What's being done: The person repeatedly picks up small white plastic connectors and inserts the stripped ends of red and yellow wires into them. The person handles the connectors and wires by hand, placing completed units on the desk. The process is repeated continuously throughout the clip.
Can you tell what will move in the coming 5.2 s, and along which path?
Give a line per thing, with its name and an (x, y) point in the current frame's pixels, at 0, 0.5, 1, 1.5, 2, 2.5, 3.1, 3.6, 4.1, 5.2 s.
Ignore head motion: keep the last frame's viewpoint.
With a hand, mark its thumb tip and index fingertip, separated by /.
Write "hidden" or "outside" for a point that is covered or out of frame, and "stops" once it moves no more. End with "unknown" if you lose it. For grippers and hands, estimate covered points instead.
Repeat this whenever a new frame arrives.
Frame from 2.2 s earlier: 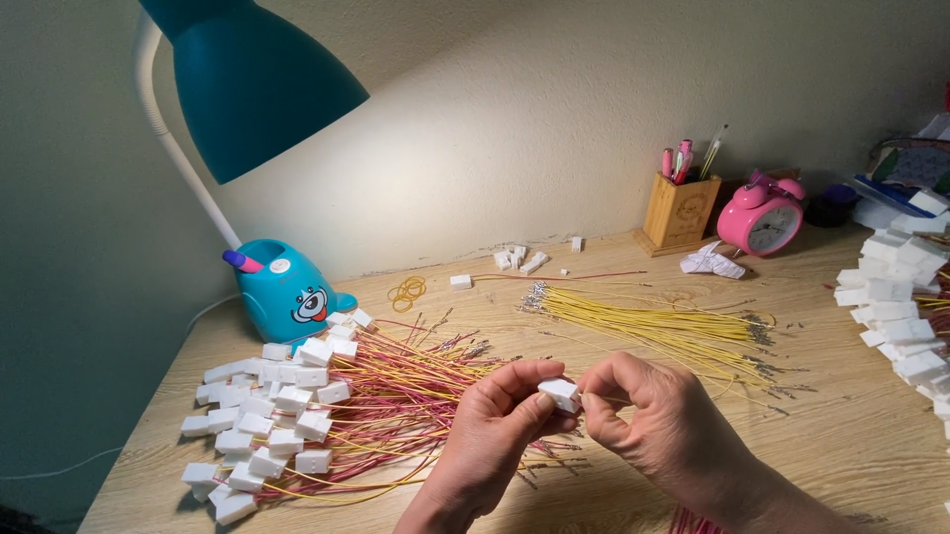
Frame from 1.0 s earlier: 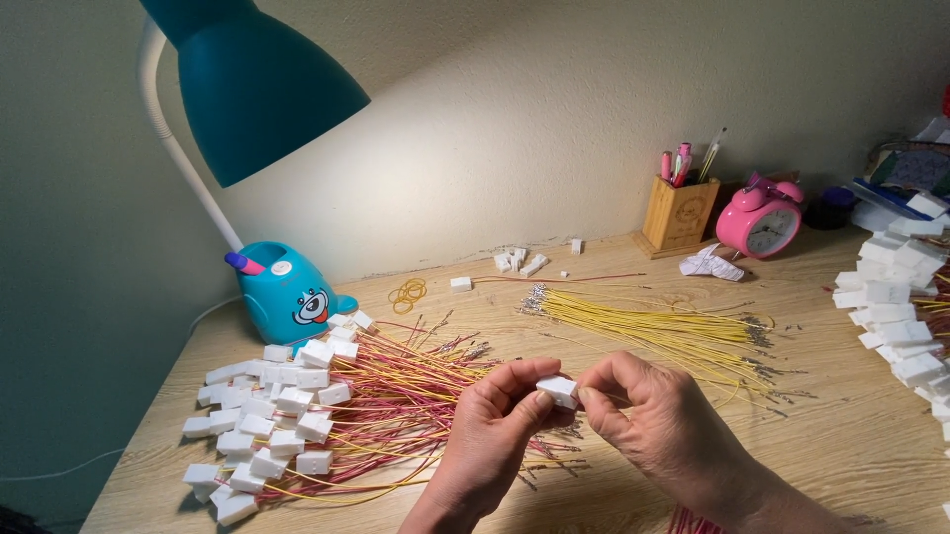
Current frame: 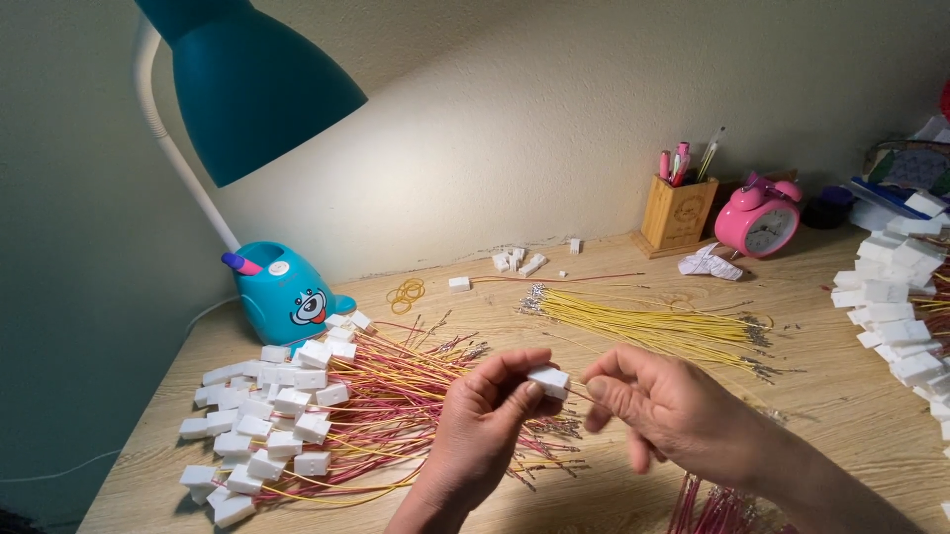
white connector with red and yellow wires: (548, 381) (379, 335) (293, 368) hidden hidden hidden hidden hidden hidden hidden
white connector with red wire: hidden hidden hidden hidden hidden hidden (570, 437) (535, 375) (545, 393) (530, 399)
left hand: (542, 384)/(547, 357) (370, 341)/(383, 316) (276, 367)/(296, 350) (377, 339)/(393, 312) (484, 374)/(498, 349) (503, 387)/(517, 359) (529, 372)/(559, 354) (506, 352)/(535, 352) (512, 365)/(542, 369) (524, 396)/(533, 377)
right hand: (591, 387)/(583, 402) (635, 400)/(658, 425) (589, 405)/(573, 388) outside outside outside (628, 446)/(623, 454) (578, 374)/(575, 379) (599, 381)/(594, 396) (557, 337)/(578, 351)

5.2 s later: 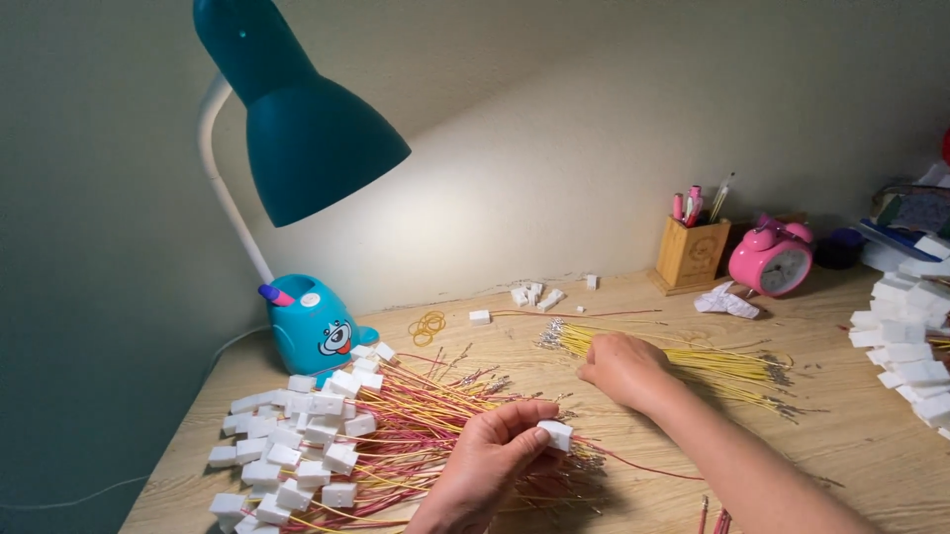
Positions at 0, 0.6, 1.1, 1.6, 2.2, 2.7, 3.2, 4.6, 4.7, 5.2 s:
yellow wire: hidden (615, 373) (605, 418) (605, 420) (608, 424) (612, 425) (615, 434) (598, 441) (599, 441) (593, 435)
left hand: (548, 431)/(556, 412) (536, 420)/(545, 399) (539, 417)/(546, 395) (540, 418)/(548, 395) (545, 422)/(553, 398) (545, 425)/(551, 400) (560, 431)/(564, 408) (563, 431)/(567, 410) (562, 427)/(568, 406) (555, 422)/(559, 403)
right hand: (578, 373)/(599, 386) (614, 379)/(617, 383) (614, 423)/(623, 433) (613, 426)/(623, 434) (612, 428)/(625, 434) (623, 424)/(636, 435) (610, 428)/(625, 439) (590, 430)/(600, 443) (589, 429)/(597, 445) (585, 421)/(595, 442)

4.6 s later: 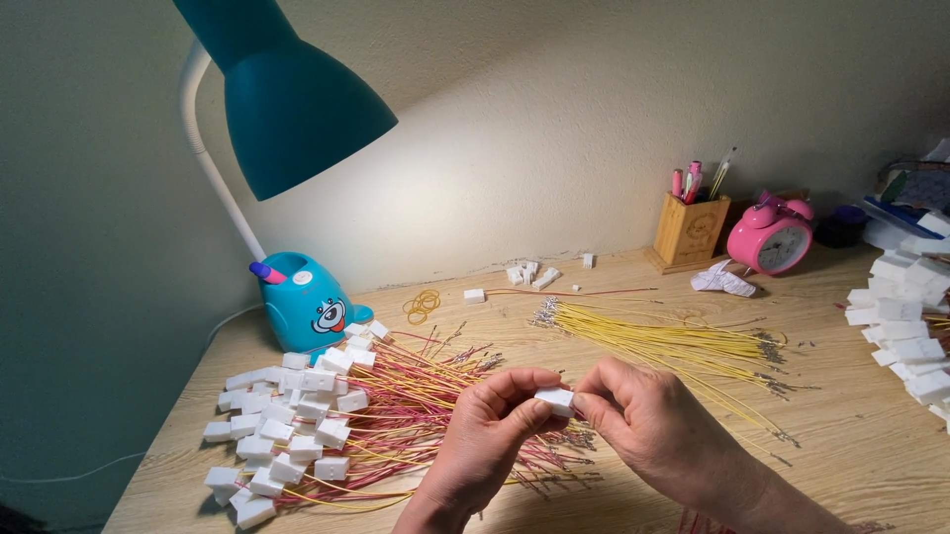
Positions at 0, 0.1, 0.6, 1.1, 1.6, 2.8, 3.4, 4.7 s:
white connector with red wire: (555, 400) (555, 398) (546, 394) (528, 378) (357, 345) (344, 375) hidden hidden
white connector with red wire: hidden hidden hidden hidden hidden hidden (564, 407) (519, 380)
yellow wire: (585, 412) (586, 413) (580, 407) (571, 391) (480, 366) hidden hidden hidden
left hand: (551, 403)/(555, 383) (550, 399)/(556, 379) (543, 394)/(548, 376) (525, 382)/(531, 356) (347, 346)/(359, 333) (558, 402)/(569, 383) (544, 403)/(561, 388) (521, 394)/(515, 363)
right hand: (577, 402)/(587, 415) (576, 400)/(583, 417) (572, 393)/(582, 414) (577, 398)/(573, 418) (603, 390)/(599, 414) outside (615, 380)/(624, 403) (762, 380)/(746, 365)

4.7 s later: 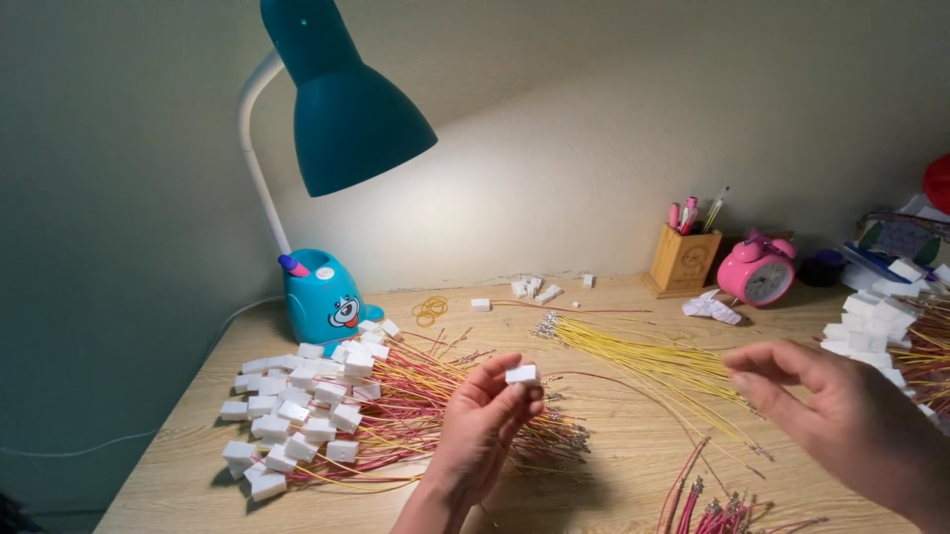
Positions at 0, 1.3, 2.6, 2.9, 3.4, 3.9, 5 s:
white connector with red wire: (521, 377) (548, 394) (558, 413) (556, 414) (550, 398) (536, 386) (537, 396)
yellow wire: hidden hidden hidden (589, 339) (626, 343) (585, 368) (590, 399)
left hand: (522, 389)/(518, 361) (545, 397)/(547, 374) (549, 414)/(556, 393) (548, 412)/(553, 393) (542, 396)/(547, 375) (527, 387)/(528, 368) (527, 401)/(530, 382)
right hand: (741, 388)/(728, 375) (590, 390)/(594, 389) (587, 349)/(588, 358) (595, 337)/(595, 352) (628, 348)/(626, 348) (586, 372)/(588, 380) (600, 400)/(608, 416)

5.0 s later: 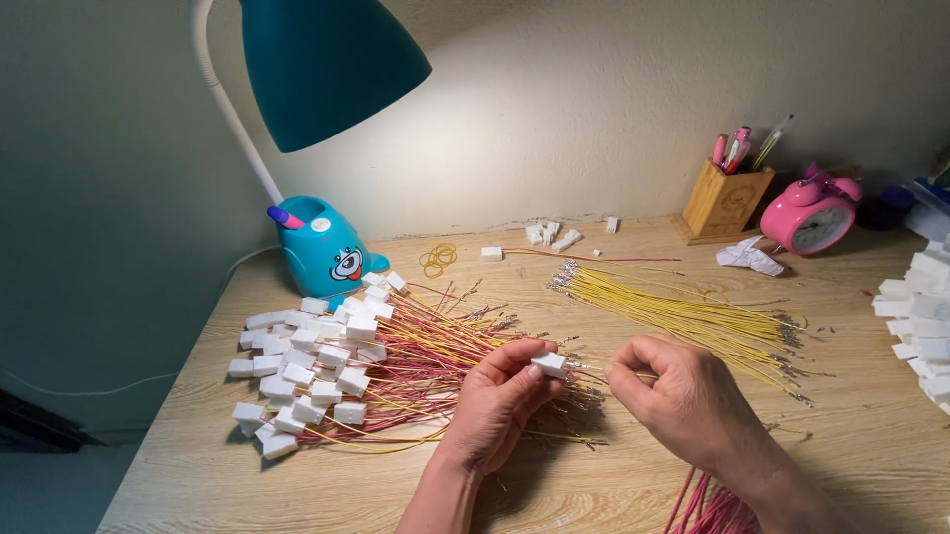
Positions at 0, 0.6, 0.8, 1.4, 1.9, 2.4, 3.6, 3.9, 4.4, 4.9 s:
white connector with red wire: (551, 363) (555, 368) (555, 367) (561, 373) (561, 372) (564, 378) (570, 373) (570, 373) (531, 343) (363, 316)
yellow wire: (609, 372) (603, 377) (604, 376) (595, 382) (594, 380) (594, 386) (596, 380) (595, 380) (586, 369) (479, 354)
left hand: (541, 370)/(544, 349) (547, 374)/(549, 353) (547, 374)/(548, 352) (555, 377)/(553, 360) (555, 375)/(552, 360) (559, 384)/(556, 358) (563, 376)/(563, 351) (565, 377)/(565, 351) (525, 348)/(527, 321) (342, 323)/(350, 299)
right hand: (619, 374)/(627, 391) (609, 378)/(620, 391) (606, 376)/(617, 388) (600, 381)/(606, 397) (598, 383)/(605, 398) (593, 382)/(596, 397) (598, 379)/(593, 390) (596, 377)/(597, 391) (606, 373)/(613, 401) (585, 399)/(576, 392)

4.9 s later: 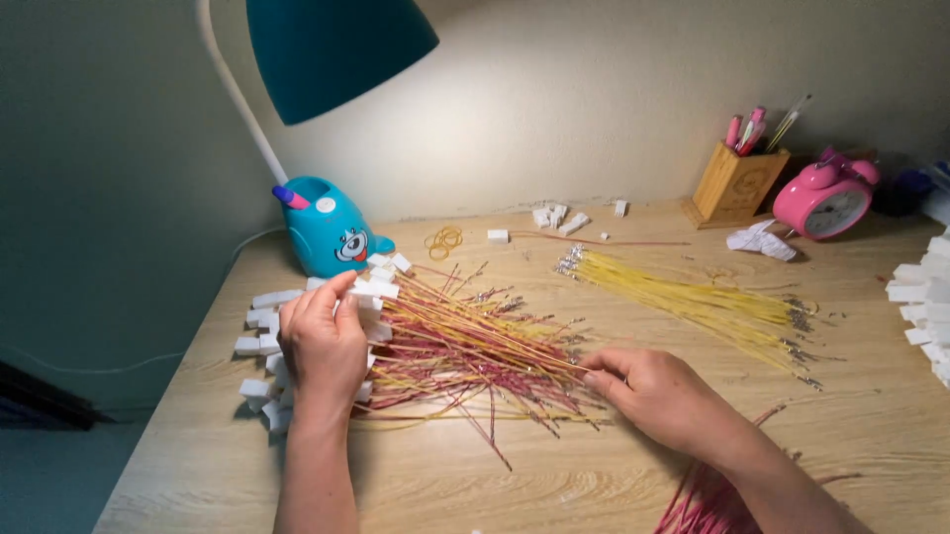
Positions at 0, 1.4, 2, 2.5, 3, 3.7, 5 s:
white connector with red wire: hidden hidden hidden hidden (682, 475) (574, 354) (563, 369)
bundle of red wires with white connectors: (712, 504) (712, 504) outside (654, 533) outside stops
left hand: (346, 301)/(354, 277) (547, 364)/(559, 336) (552, 373)/(569, 350) (595, 456)/(622, 442) (622, 513)/(659, 485) (573, 356)/(574, 335) (562, 378)/(563, 348)
right hand: (589, 378)/(580, 373) outside outside outside (721, 452)/(709, 444) (624, 363)/(616, 369) (631, 244)/(629, 254)

